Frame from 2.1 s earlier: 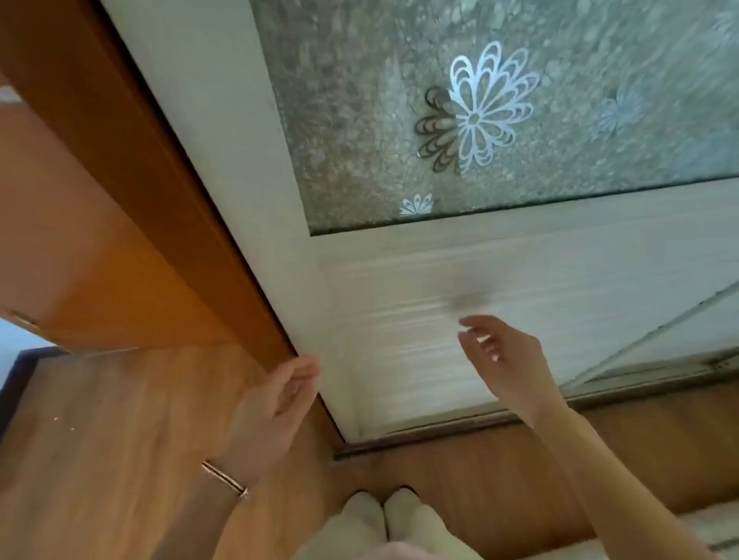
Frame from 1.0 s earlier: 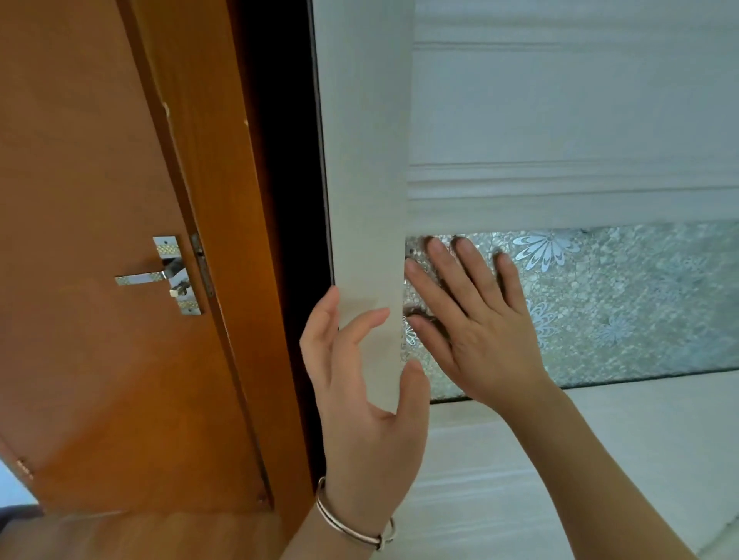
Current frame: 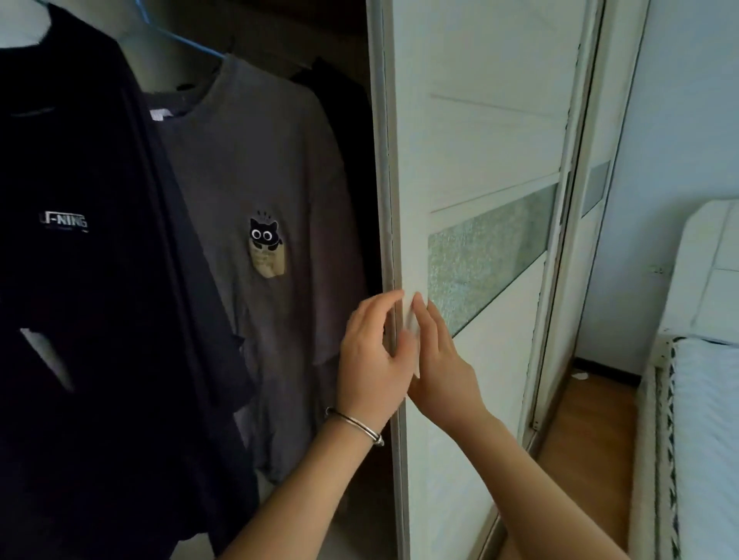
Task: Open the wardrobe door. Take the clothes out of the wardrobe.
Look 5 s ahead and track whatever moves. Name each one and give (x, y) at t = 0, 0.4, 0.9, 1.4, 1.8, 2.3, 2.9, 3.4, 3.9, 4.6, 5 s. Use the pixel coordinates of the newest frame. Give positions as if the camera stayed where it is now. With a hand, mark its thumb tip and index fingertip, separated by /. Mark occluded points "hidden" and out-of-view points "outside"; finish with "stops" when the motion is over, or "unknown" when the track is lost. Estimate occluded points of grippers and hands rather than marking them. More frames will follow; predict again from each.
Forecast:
white sliding wardrobe door: (485, 260) (519, 228) (537, 217) (535, 212) (523, 185) hidden hidden hidden hidden hidden hidden
gray cat T-shirt on blue hanger: (260, 266) (260, 266) (260, 266) (260, 266) (260, 266) (237, 229) (185, 219) (116, 218) (43, 236) hidden hidden
navy shorts on purple hanger: (344, 150) (344, 150) (344, 150) (344, 150) (344, 150) (344, 150) (321, 157) (259, 154) (228, 158) outside hidden
left hand: (406, 323)/(404, 287) (465, 278)/(450, 258) (496, 253)/(481, 243) (489, 258)/(484, 253) (399, 210)/(406, 213) (251, 52)/(231, 45) (168, 41)/(156, 41) (69, 4)/(74, 26) outside unknown
right hand: (391, 354)/(414, 292) (443, 308)/(468, 260) (472, 284)/(497, 240) (480, 275)/(503, 240) (420, 216)/(413, 211) (352, 65)/(349, 55) (242, 63)/(246, 65) (186, 39)/(185, 41) outside unknown

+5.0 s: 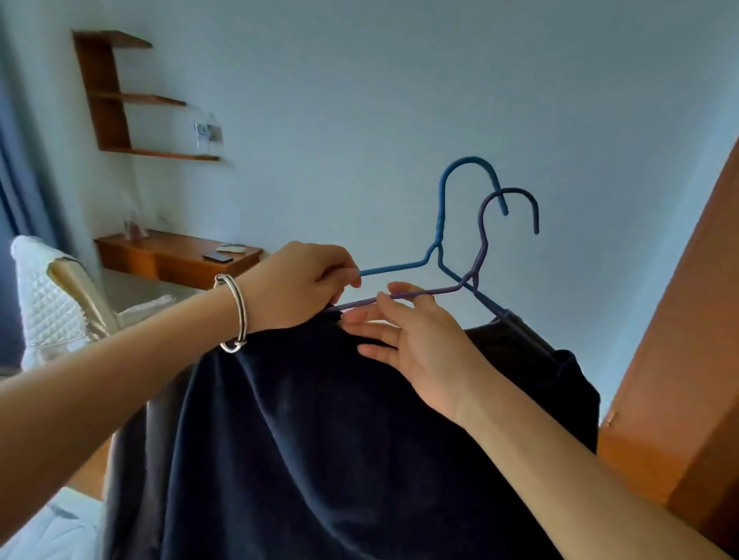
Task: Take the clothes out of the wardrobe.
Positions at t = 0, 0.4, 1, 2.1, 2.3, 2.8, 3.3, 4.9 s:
gray cat T-shirt on blue hanger: (141, 473) (129, 437) (242, 332) (179, 280) (171, 273) (59, 267) outside outside
navy shorts on purple hanger: (358, 450) (274, 396) (323, 322) (158, 298) (117, 300) outside outside outside
left hand: (357, 264)/(362, 284) (290, 250)/(291, 263) (316, 236)/(313, 236) (99, 220)/(92, 216) (43, 223)/(30, 221) outside outside outside
right hand: (376, 292)/(377, 282) (301, 268)/(297, 266) (344, 214)/(343, 225) (145, 201)/(145, 202) (89, 202)/(90, 203) outside outside outside

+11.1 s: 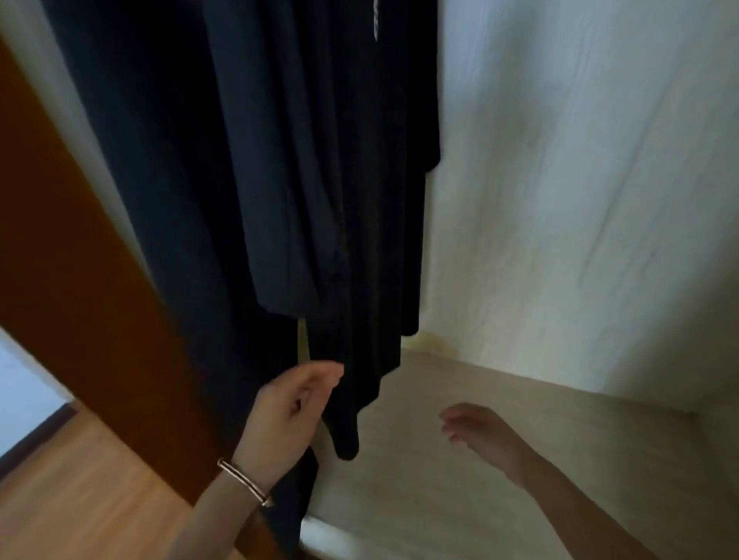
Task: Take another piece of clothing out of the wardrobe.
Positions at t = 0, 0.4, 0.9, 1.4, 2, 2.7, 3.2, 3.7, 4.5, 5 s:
black Li-Ning T-shirt on blue hanger: (335, 173) (335, 173) (343, 59) (385, 38) (349, 44) outside hidden hidden hidden hidden
black pants on purple hanger: (185, 219) (185, 219) (181, 62) (254, 37) (203, 33) hidden hidden hidden hidden hidden
left hand: (332, 377)/(350, 369) outside outside outside outside unknown
right hand: (443, 437)/(440, 433) outside outside outside outside unknown

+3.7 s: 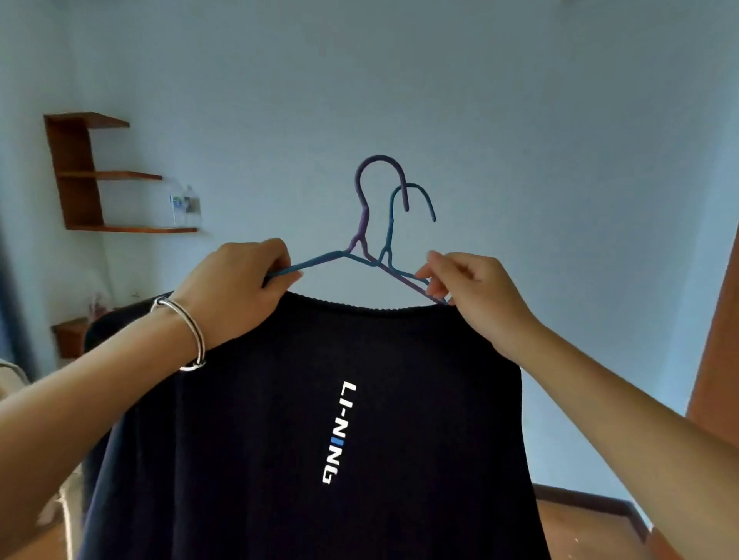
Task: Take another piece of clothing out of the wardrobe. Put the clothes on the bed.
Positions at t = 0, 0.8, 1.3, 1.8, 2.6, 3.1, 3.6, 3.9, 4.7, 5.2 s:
black Li-Ning T-shirt on blue hanger: (323, 445) (302, 315) (215, 332) (100, 355) outside outside hidden hidden hidden hidden
black pants on purple hanger: (104, 346) (172, 373) hidden hidden hidden outside outside outside hidden hidden
left hand: (299, 263)/(283, 273) (268, 253)/(273, 259) (172, 273)/(172, 279) (54, 310)/outside outside outside unknown
right hand: (429, 251)/(413, 277) (322, 253)/(311, 249) (227, 270)/(215, 260) (103, 271)/(101, 279) outside outside unknown

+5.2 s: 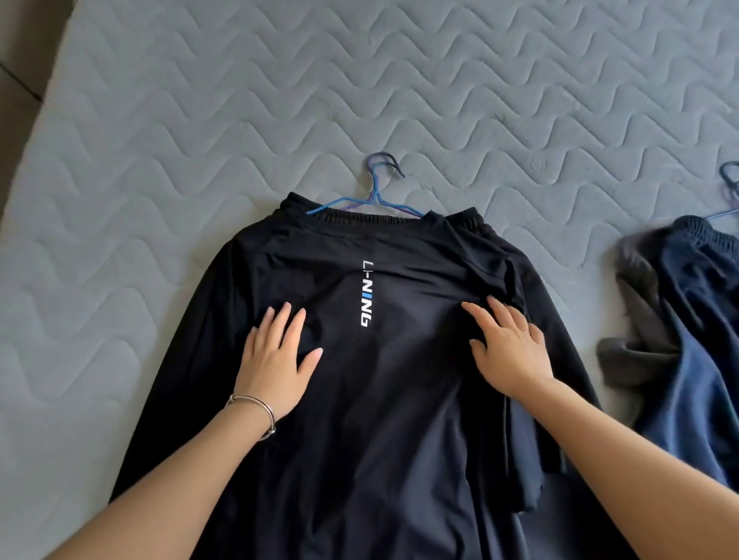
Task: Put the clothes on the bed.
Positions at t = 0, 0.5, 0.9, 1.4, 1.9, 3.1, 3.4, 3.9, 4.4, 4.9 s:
black Li-Ning T-shirt on blue hanger: (375, 393) (390, 390) (385, 425) (392, 495) (378, 541) outside outside stops
black pants on purple hanger: (566, 485) (566, 485) (566, 485) (566, 485) (566, 485) (566, 485) outside outside outside outside
left hand: (321, 344)/(299, 303) (331, 346)/(306, 314) (299, 419)/(280, 372) outside outside outside outside outside outside outside
right hand: (472, 335)/(468, 296) (465, 316)/(463, 277) (503, 440)/(528, 394) outside outside outside outside outside outside unknown

